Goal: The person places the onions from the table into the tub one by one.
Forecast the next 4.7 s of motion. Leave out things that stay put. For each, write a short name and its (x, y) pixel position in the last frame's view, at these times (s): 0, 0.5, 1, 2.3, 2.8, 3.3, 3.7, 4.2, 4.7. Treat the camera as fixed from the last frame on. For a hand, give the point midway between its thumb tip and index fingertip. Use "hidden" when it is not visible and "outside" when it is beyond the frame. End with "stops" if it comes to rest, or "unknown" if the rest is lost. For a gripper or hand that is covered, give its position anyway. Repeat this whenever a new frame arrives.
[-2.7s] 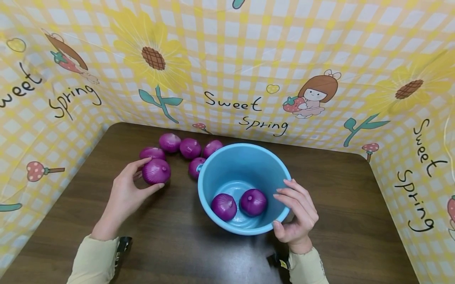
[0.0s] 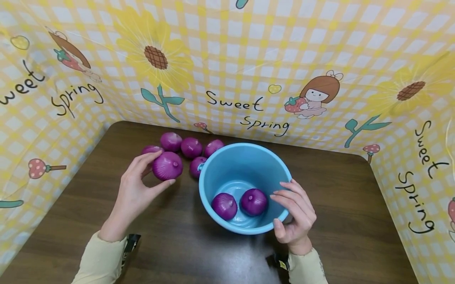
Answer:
purple onion: (168, 166) (168, 166) (171, 163) (174, 157) (176, 153) (185, 155) (192, 157) (197, 156) (203, 153)
left hand: (162, 167) (163, 167) (165, 164) (166, 158) (169, 155) (177, 158) (184, 161) (189, 161) (194, 156)

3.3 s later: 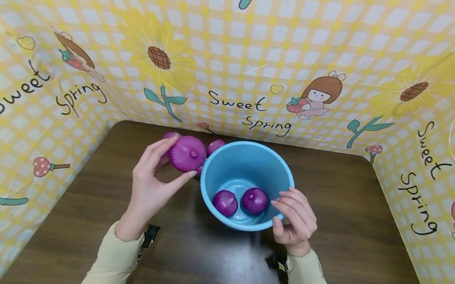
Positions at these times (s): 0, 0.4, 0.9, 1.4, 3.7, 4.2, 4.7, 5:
purple onion: (188, 154) (195, 156) (199, 155) (205, 152) (229, 167) (239, 183) stops
left hand: (180, 158) (187, 160) (191, 160) (196, 155) (223, 164) (220, 161) (208, 152) (199, 147)

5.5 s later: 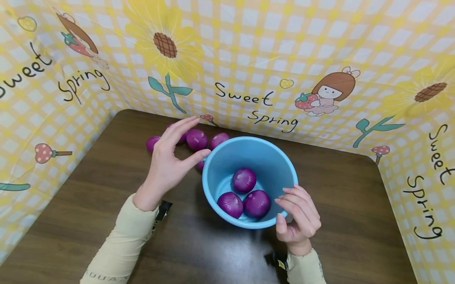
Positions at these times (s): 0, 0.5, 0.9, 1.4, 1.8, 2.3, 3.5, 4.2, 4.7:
left hand: (197, 139) (192, 138) (191, 139) (193, 142) (195, 146) (199, 153) (201, 158) stops

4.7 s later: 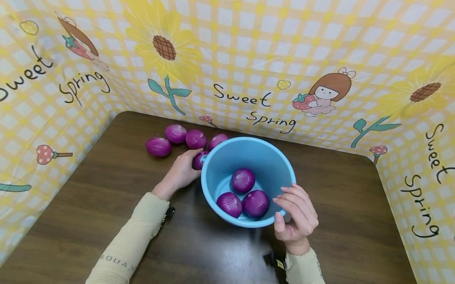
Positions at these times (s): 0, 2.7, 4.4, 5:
purple onion: (200, 161) (185, 144) (192, 143) (211, 149)
left hand: (197, 159) (180, 144) (188, 144) (205, 151)

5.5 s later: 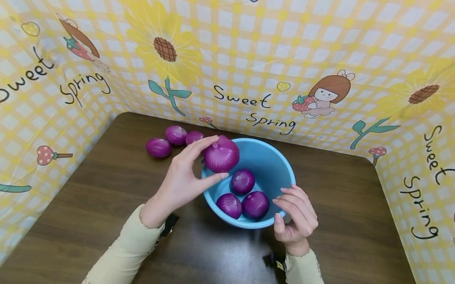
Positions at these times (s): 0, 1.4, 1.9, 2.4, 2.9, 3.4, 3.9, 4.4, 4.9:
purple onion: (221, 155) (226, 183) stops
left hand: (215, 158) (217, 158) (210, 152) (200, 143) (196, 137) (196, 131) (205, 125) (208, 127) (212, 130)

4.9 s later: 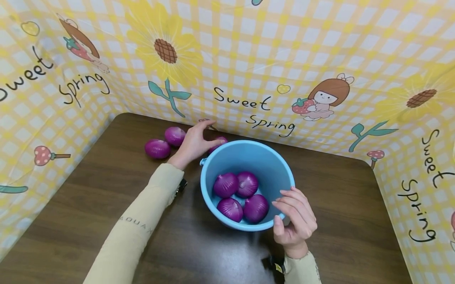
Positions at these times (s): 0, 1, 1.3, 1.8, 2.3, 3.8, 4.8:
purple onion: (219, 144) (219, 144) (219, 144) (220, 144) (220, 142) (209, 140) (202, 144)
left hand: (212, 131) (217, 139) (217, 141) (217, 143) (217, 141) (205, 138) (197, 142)

